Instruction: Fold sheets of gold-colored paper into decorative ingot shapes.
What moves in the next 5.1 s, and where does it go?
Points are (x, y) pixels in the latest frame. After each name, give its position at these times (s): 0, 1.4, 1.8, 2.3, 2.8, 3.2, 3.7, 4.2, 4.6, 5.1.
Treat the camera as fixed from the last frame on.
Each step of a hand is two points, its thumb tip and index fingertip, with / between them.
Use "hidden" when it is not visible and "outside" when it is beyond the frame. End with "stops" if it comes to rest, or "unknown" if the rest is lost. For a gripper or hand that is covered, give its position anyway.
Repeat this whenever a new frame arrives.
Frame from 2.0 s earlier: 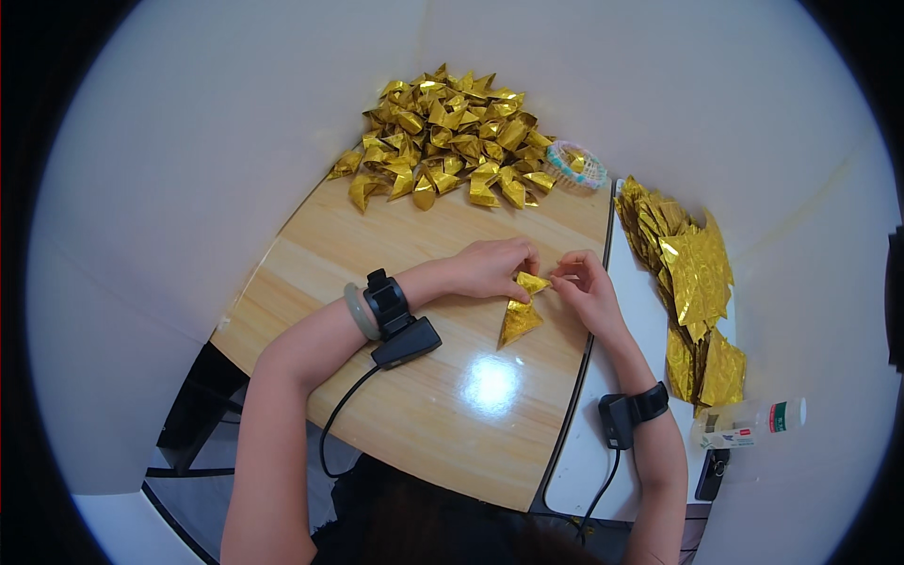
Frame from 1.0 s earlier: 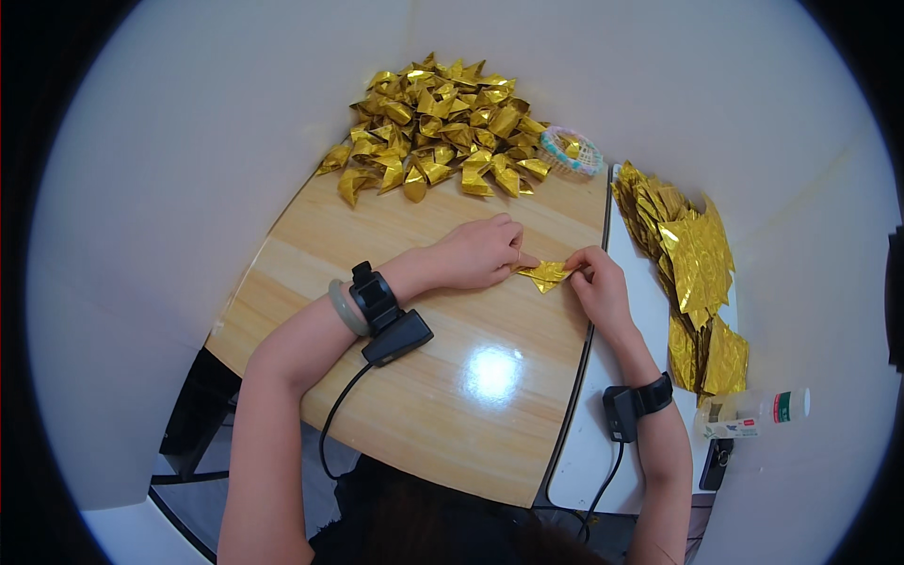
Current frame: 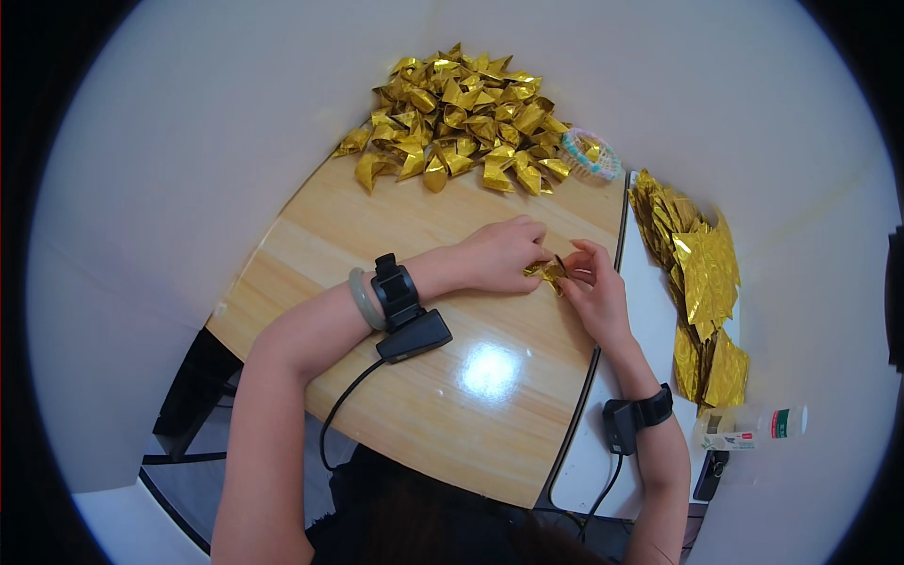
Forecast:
folded gold paper ingot: (548, 273) (549, 277) (565, 283) (564, 254) (561, 251) (564, 253) (566, 247) (571, 254) stops
left hand: (537, 285)/(546, 262) (551, 279)/(554, 264) (566, 294)/(555, 288) (564, 256)/(560, 258) (554, 248)/(559, 236) (555, 250)/(557, 238) (556, 237)/(558, 232) (557, 242)/(566, 237) (557, 236)/(568, 229) (561, 236)/(571, 231)
right hand: (563, 276)/(576, 244) (560, 263)/(563, 280) (575, 249)/(568, 267) (586, 244)/(573, 257) (566, 257)/(561, 274) (566, 258)/(562, 274) (597, 240)/(567, 237) (587, 248)/(565, 243) (589, 252)/(569, 242) (593, 252)/(573, 238)

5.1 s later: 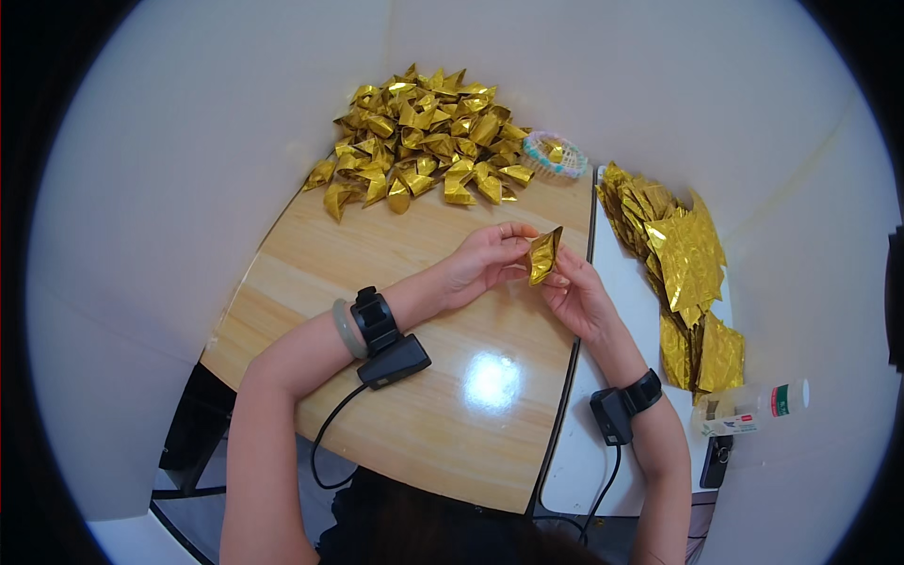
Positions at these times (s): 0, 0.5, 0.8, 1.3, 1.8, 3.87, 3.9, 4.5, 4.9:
folded gold paper ingot: (544, 256) (531, 256) (530, 255) (527, 255) (521, 271) (528, 285) stops
left hand: (527, 241)/(538, 234) (532, 246)/(532, 235) (529, 250)/(531, 240) (525, 256)/(531, 246) (524, 267)/(524, 258) (506, 296)/(508, 281) stops
right hand: (562, 252)/(542, 241) (556, 254)/(537, 245) (548, 258)/(527, 247) (537, 269)/(534, 245) (526, 289)/(527, 262) (550, 290)/(547, 278) stops

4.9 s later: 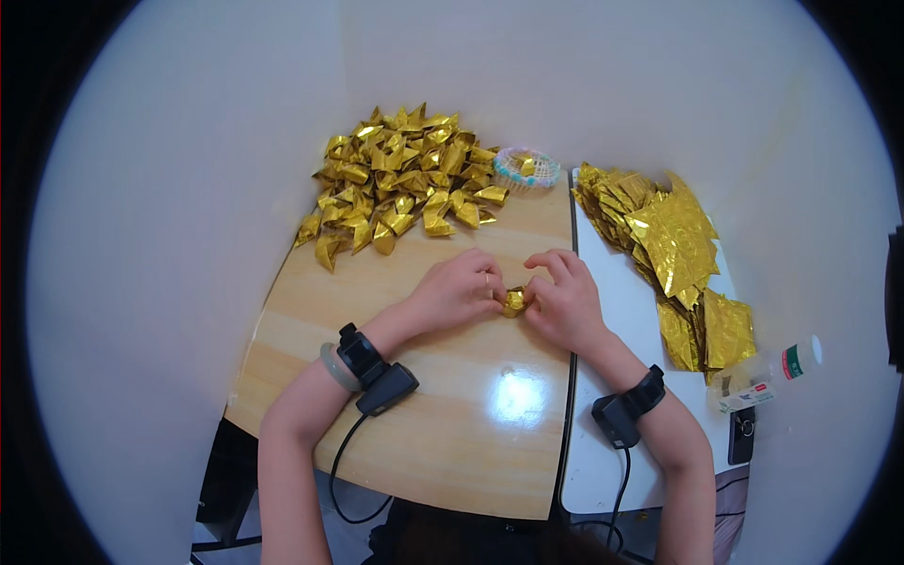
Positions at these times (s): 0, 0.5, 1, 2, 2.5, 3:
folded gold paper ingot: (514, 299) (515, 296) (516, 298) (464, 235) stops
left hand: (498, 311)/(498, 301) (496, 309)/(499, 300) (500, 308)/(500, 299) (458, 240)/(452, 213) (481, 294)/(479, 251) (488, 295)/(484, 251)
right hand: (540, 302)/(538, 296) (536, 303)/(534, 292) (539, 302)/(538, 293) (544, 276)/(567, 236) (621, 233)/(657, 202) (645, 245)/(671, 226)

